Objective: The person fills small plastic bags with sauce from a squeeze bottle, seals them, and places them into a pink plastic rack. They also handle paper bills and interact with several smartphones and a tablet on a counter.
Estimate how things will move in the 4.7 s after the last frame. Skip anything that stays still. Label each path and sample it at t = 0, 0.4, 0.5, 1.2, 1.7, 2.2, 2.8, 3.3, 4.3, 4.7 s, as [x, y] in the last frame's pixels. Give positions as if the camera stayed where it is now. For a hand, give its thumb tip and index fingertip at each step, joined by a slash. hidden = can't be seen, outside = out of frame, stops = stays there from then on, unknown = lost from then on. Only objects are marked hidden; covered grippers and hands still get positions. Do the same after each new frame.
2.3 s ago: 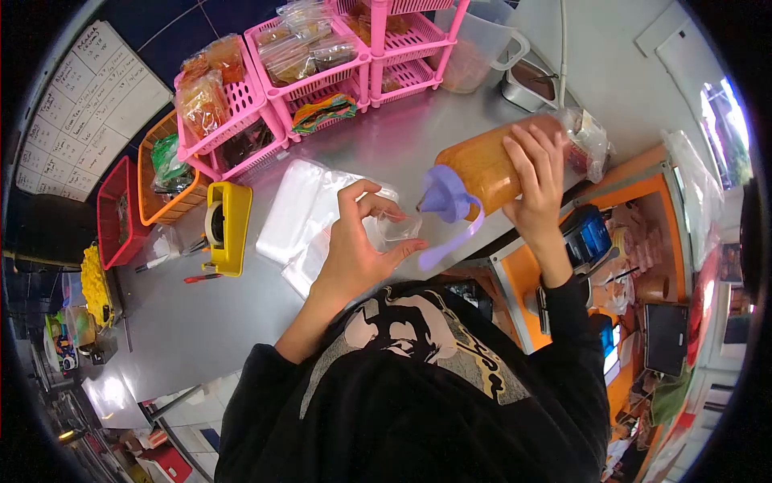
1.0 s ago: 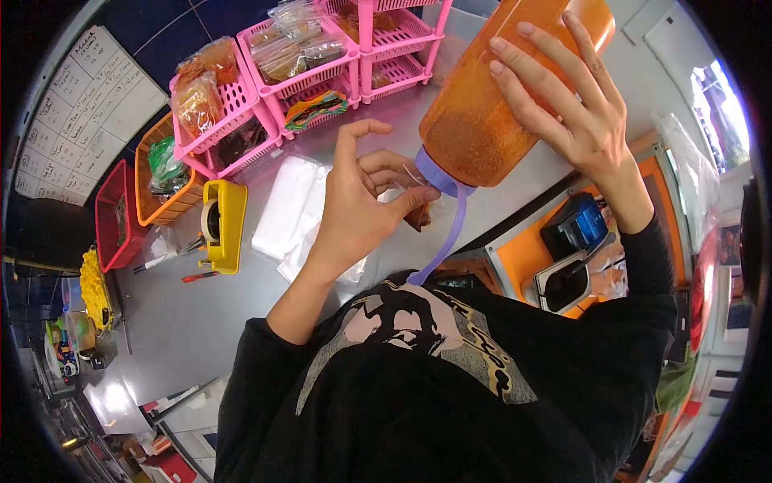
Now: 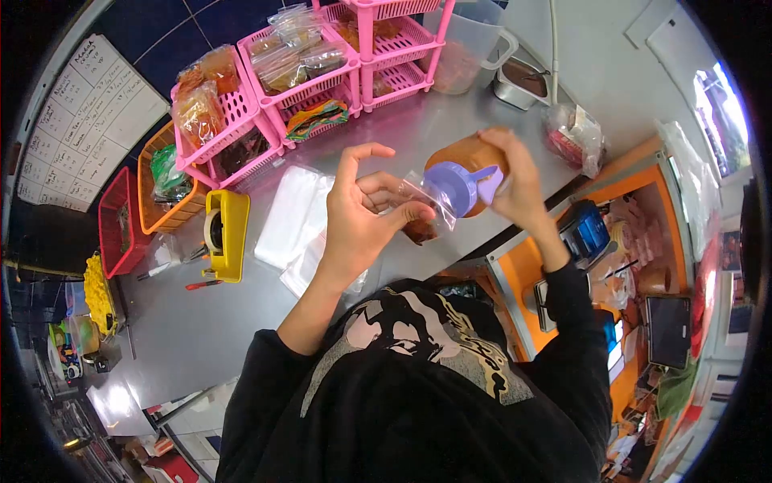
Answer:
orange squeeze bottle with purple cap: [467, 175] [455, 184] stops
small clear zip bag: [422, 213] [413, 191] [413, 189] [410, 210] [397, 221] [385, 234] [371, 215] [362, 171] stops
small clear zip bag: hidden hidden hidden hidden hidden hidden hidden hidden [358, 232] [350, 261]
pack of small empty zip bags: [304, 270] [304, 270] [304, 270] [304, 270] [304, 270] [304, 270] [317, 255] [325, 246] [329, 254] [289, 277]
left hand: [428, 208]/[391, 154] [405, 184]/[380, 152] [401, 181]/[378, 152] [393, 199]/[362, 181] [388, 212]/[355, 190] [378, 219]/[345, 205] [352, 198]/[340, 184] [338, 248]/[313, 215] [348, 252]/[331, 236] [345, 252]/[345, 247]
right hand: [476, 182]/[485, 139] [428, 210]/[456, 174] [437, 203]/[478, 181] [427, 204]/[428, 200] [407, 217]/[408, 209] [397, 225]/[400, 219] [381, 198]/[377, 195] [354, 222]/[346, 211] [353, 222]/[361, 217] [353, 261]/[358, 256]

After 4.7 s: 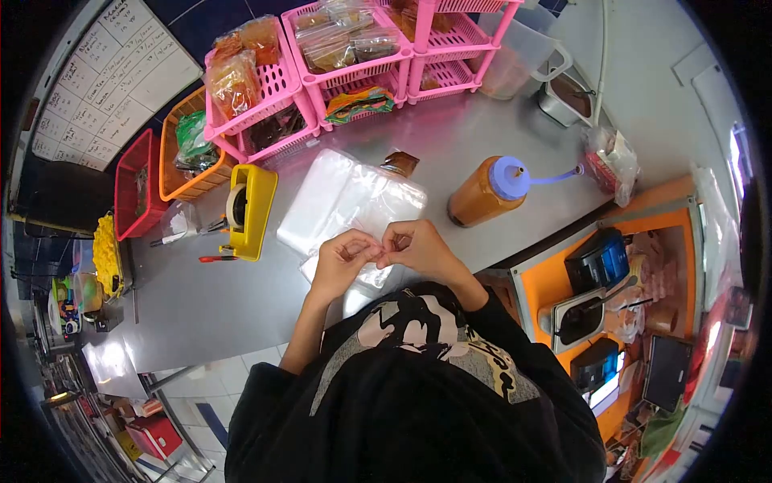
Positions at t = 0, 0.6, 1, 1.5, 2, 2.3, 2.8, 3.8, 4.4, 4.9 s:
orange squeeze bottle with purple cap: [486, 192] [486, 192] [486, 192] [486, 192] [486, 192] [486, 190] [514, 180] [508, 106] [528, 78] [535, 75]
small clear zip bag: [379, 258] [387, 248] [379, 234] [389, 240] [396, 239] [409, 225] [407, 222] [411, 217] [427, 219] [436, 206]
left hand: [376, 248]/[375, 243] [382, 249]/[378, 245] [377, 238]/[366, 223] [388, 236]/[373, 198] [408, 258]/[411, 219] [427, 237]/[416, 208] [426, 235]/[410, 204] [429, 225]/[396, 166] [445, 199]/[410, 135] [454, 202]/[421, 133]
right hand: [382, 259]/[388, 254] [391, 237]/[395, 232] [398, 242]/[389, 236] [403, 251]/[404, 247] [452, 246]/[470, 227] [475, 199]/[508, 172] [502, 175]/[523, 165] [486, 132]/[461, 124] [519, 97]/[514, 94] [531, 90]/[522, 82]

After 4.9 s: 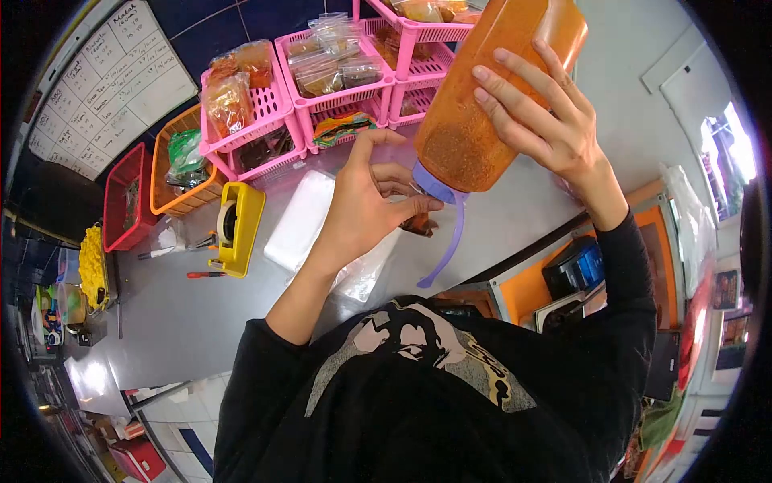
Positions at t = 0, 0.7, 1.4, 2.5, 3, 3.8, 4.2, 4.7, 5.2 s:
orange squeeze bottle with purple cap: [498, 92] [470, 132] [465, 185] stops
small clear zip bag: [417, 217] [419, 212] [417, 209] [414, 247] [397, 255] [384, 184] stops
small clear zip bag: hidden hidden hidden hidden hidden hidden [383, 235] [396, 266] [392, 270]
pack of small empty zip bags: hidden hidden hidden hidden hidden [344, 262] [340, 261] [322, 270] [322, 270]
left hand: [434, 206]/[404, 147] [423, 201]/[394, 149] [417, 199]/[385, 162] [404, 229]/[375, 215] [389, 234]/[379, 214] [360, 280]/[334, 237] [363, 262]/[344, 239] [397, 267]/[391, 255] [387, 263]/[389, 261]
right hand: [496, 105]/[488, 98] [479, 141]/[474, 103] [446, 217]/[477, 198] [427, 238]/[427, 233] [406, 243]/[405, 239] [352, 252]/[353, 240] [386, 224]/[390, 222] [390, 266]/[403, 267] [395, 270]/[403, 263]

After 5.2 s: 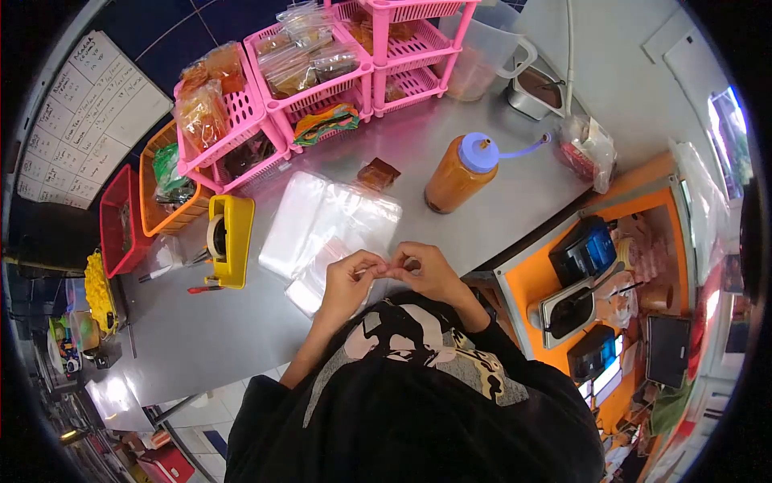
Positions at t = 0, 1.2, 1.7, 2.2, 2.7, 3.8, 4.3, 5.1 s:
orange squeeze bottle with purple cap: [460, 174] [460, 174] [460, 174] [460, 174] [460, 172] [473, 193] stops
small clear zip bag: [386, 274] [391, 253] [395, 247] [403, 267] [376, 233] [601, 457] [626, 446] [640, 443]
left hand: [381, 267]/[383, 265] [387, 245]/[389, 245] [386, 260]/[382, 236] [403, 283]/[414, 244] [387, 239]/[374, 213] [600, 479]/outside [633, 456]/outside [649, 447]/[639, 475]
right hand: [389, 274]/[397, 267] [398, 251]/[403, 245] [406, 257]/[401, 254] [401, 271]/[401, 260] [443, 183]/[481, 153] [640, 341]/[646, 342] [644, 343]/[656, 359] [598, 391]/[605, 384]

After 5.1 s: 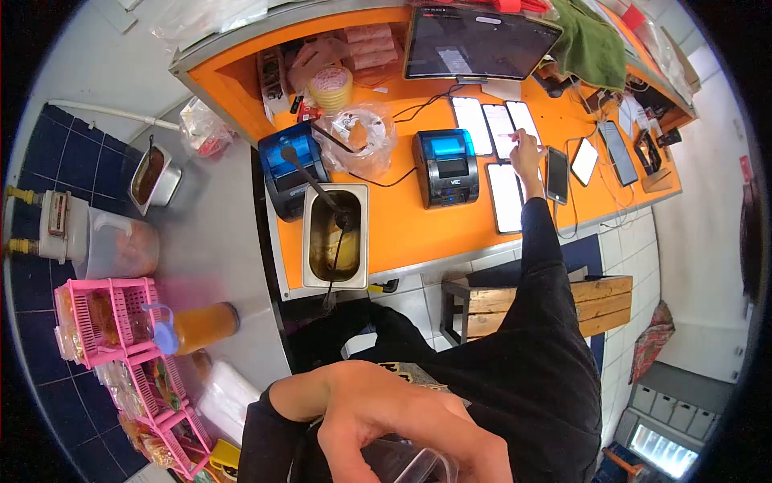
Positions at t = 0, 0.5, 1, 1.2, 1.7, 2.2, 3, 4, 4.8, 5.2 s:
orange squeeze bottle with purple cap: [199, 327] [199, 327] [199, 327] [199, 327] [189, 320] [164, 335] [109, 418] [103, 420] [145, 381] [186, 325]
small clear zip bag: [416, 465] [415, 467] outside outside outside [172, 465] [181, 449] [184, 444] [174, 441] [164, 431]
left hand: outside outside outside outside outside outside/[157, 447] [182, 442]/[158, 442] [172, 438]/[147, 435] [168, 439]/[151, 440] [163, 436]/[151, 435]
right hand: [519, 148]/[512, 137] [519, 147]/[514, 134] [273, 366]/[255, 348] [216, 370]/[197, 324] [195, 343]/[185, 301] [174, 356]/[158, 316] [119, 412]/[119, 433] [97, 411]/[102, 429] [145, 364]/[119, 381] [198, 350]/[175, 309]

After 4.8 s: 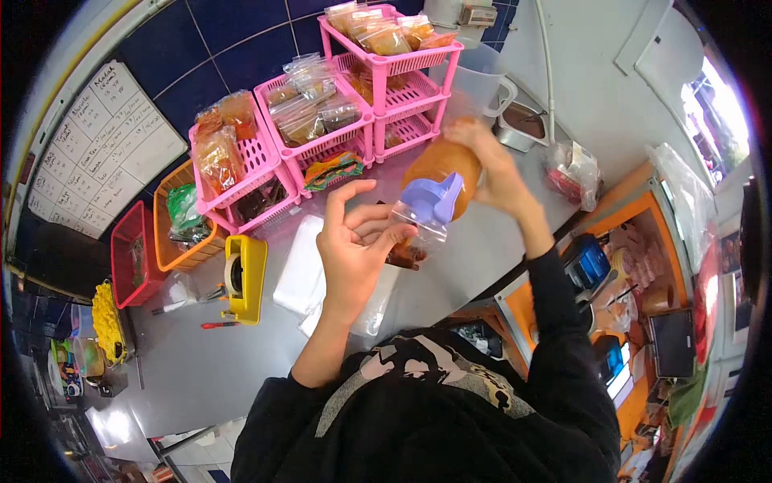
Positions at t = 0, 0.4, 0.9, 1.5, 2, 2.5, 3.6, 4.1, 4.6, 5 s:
orange squeeze bottle with purple cap: [442, 176] [463, 210] stops
small clear zip bag: [385, 216] [385, 216] [385, 216] [385, 216] [385, 216] [386, 213] [381, 192] outside [404, 20] [403, 15]
small clear zip bag: [381, 220] [381, 220] [381, 220] [381, 220] [381, 220] [380, 217] [381, 191] outside [404, 20] [403, 15]
small clear zip bag: [413, 239] [409, 216] [447, 250] [450, 268] [422, 263] [442, 256] [383, 192] outside [403, 19] [403, 15]
pack of small empty zip bags: [343, 308] [343, 308] [343, 308] [343, 308] [343, 308] [343, 308] [343, 308] [345, 297] [348, 294] [354, 275]
left hand: [408, 226]/[373, 184] [396, 212]/[369, 181] [426, 238]/[401, 215] [429, 252]/[407, 233] [419, 254]/[396, 237] [376, 217]/[366, 201] [345, 178]/[340, 165] [351, 285]/[335, 266] [355, 298]/[337, 275] [351, 279]/[344, 258]
right hand: [461, 178]/[449, 139] [442, 228]/[473, 194] [456, 252]/[459, 240] [453, 270]/[459, 264] [438, 271]/[438, 267] [454, 264]/[451, 258] [401, 173]/[398, 165] outside [413, 22]/[407, 18] [404, 6]/[402, 1]

